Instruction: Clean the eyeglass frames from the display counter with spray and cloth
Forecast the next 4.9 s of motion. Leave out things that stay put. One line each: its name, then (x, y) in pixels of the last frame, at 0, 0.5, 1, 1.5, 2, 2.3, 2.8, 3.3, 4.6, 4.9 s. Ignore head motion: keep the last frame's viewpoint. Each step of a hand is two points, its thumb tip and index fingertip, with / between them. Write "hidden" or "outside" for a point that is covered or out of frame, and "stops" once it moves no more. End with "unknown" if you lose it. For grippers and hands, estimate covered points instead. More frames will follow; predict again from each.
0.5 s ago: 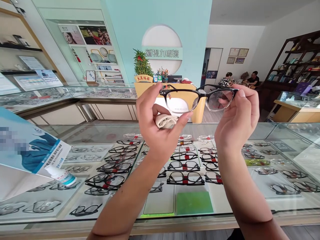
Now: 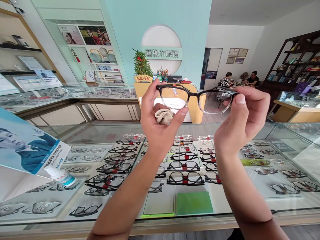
black-framed eyeglasses: (196, 97) (195, 99) (195, 99) (196, 98) (194, 102) (193, 105) (192, 109) (194, 101) (185, 104) (186, 106)
left hand: (188, 113)/(160, 81) (187, 111)/(162, 82) (188, 114)/(161, 81) (187, 112)/(164, 83) (187, 112)/(171, 87) (189, 115)/(174, 89) (193, 120)/(174, 92) (192, 116)/(176, 92) (190, 108)/(183, 112) (188, 110)/(182, 113)
right hand: (237, 103)/(233, 85) (236, 103)/(231, 85) (236, 104)/(228, 86) (230, 96)/(223, 91) (203, 102)/(198, 101) (199, 105)/(194, 110) (196, 110)/(195, 116) (197, 104)/(197, 110) (193, 110)/(189, 112) (213, 98)/(208, 107)

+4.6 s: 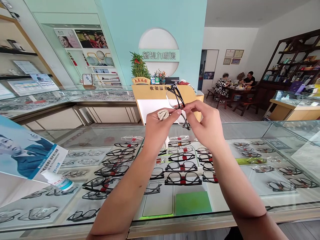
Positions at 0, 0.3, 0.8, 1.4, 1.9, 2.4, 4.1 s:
black-framed eyeglasses: (179, 105) (181, 108) (202, 117) hidden hidden hidden hidden
beige cleaning cloth: (163, 115) (165, 114) (194, 131) (210, 136) (208, 136) (206, 132) (167, 135)
left hand: (185, 109)/(178, 114) (183, 112)/(177, 115) (204, 128)/(200, 132) (209, 142)/(207, 141) (205, 143)/(204, 141) (205, 137)/(204, 135) (175, 131)/(174, 135)
right hand: (188, 111)/(184, 114) (207, 99)/(203, 108) (229, 123)/(231, 136) (235, 122)/(241, 133) (229, 126)/(235, 134) (227, 126)/(230, 134) unknown

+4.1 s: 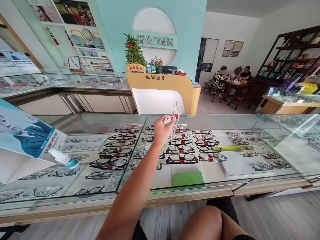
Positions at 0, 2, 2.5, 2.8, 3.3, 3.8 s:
clear-framed eyeglasses: (176, 115) (175, 115) (175, 114) (175, 115) (176, 116) (182, 118)
left hand: (174, 118)/(174, 121) (174, 118)/(172, 121) (174, 118)/(172, 122) (175, 118)/(172, 121) (175, 117)/(173, 121) (182, 120)/(178, 125)

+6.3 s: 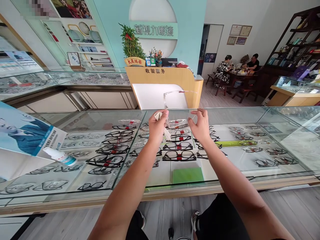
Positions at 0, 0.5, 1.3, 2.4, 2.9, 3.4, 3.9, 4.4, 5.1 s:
clear-framed eyeglasses: (169, 105) (186, 112) (192, 111) (191, 107) (190, 108) (189, 108) (190, 109) (182, 114) (174, 121)
beige cleaning cloth: (161, 121) (170, 123) (174, 138) stops
small white spray bottle: (61, 157) (61, 157) (61, 157) (61, 157) (58, 154) (75, 129) (160, 110) (164, 127) (165, 122)
left hand: (170, 111)/(166, 114) (183, 118)/(179, 119) (176, 131)/(174, 119) (70, 153)/(27, 155) (77, 149)/(50, 156) (88, 129)/(84, 125) (164, 112)/(162, 110) (156, 110)/(166, 131) (166, 115)/(167, 125)
right hand: (190, 119)/(190, 114) (177, 126)/(176, 118) (185, 120)/(183, 117) (186, 116)/(179, 115) (185, 117)/(179, 116) (185, 117)/(179, 116) (186, 118)/(180, 118) (180, 124)/(175, 126) (175, 126)/(171, 133)

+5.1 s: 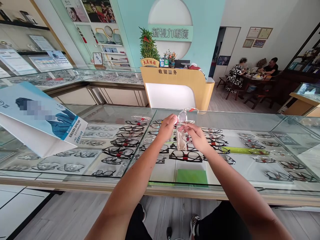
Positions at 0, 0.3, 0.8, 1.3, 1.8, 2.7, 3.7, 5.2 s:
clear-framed eyeglasses: (184, 121) (192, 117) (195, 115) (197, 116) (197, 116) (196, 115) stops
beige cleaning cloth: (181, 141) (181, 141) (181, 141) (181, 141) (181, 141) (181, 141) (184, 127) (185, 120)
small white spray bottle: (175, 121) (178, 123) (176, 120) (147, 113) (146, 120) (147, 124) stops
left hand: (177, 114)/(177, 124) (180, 118)/(178, 126) (180, 117)/(177, 124) (152, 116)/(149, 117) (150, 125)/(146, 121) (179, 132)/(175, 136) (183, 122)/(183, 119) (186, 124)/(186, 111)
right hand: (185, 126)/(180, 132) (192, 118)/(184, 124) (195, 117)/(187, 121) (196, 117)/(189, 120) (197, 117)/(189, 120) (195, 115)/(188, 121) (194, 117)/(189, 122) (195, 116)/(187, 119)

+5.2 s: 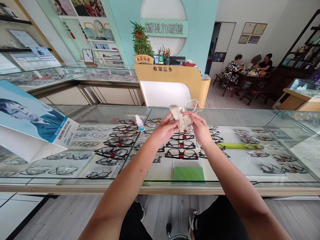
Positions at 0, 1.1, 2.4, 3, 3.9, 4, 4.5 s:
beige cleaning cloth: (180, 118) (182, 124) (184, 126) (184, 128) (181, 128) (184, 129) (183, 128)
left hand: (181, 122)/(180, 108) (186, 125)/(187, 121) (188, 126)/(189, 125) (188, 130)/(191, 125) (183, 120)/(186, 125) (184, 123)/(186, 126) (191, 132)/(191, 129)
right hand: (190, 113)/(182, 117) (188, 116)/(180, 116) (188, 115)/(180, 118) (187, 116)/(180, 119) (185, 117)/(175, 121) (187, 115)/(178, 121) (188, 114)/(178, 121)

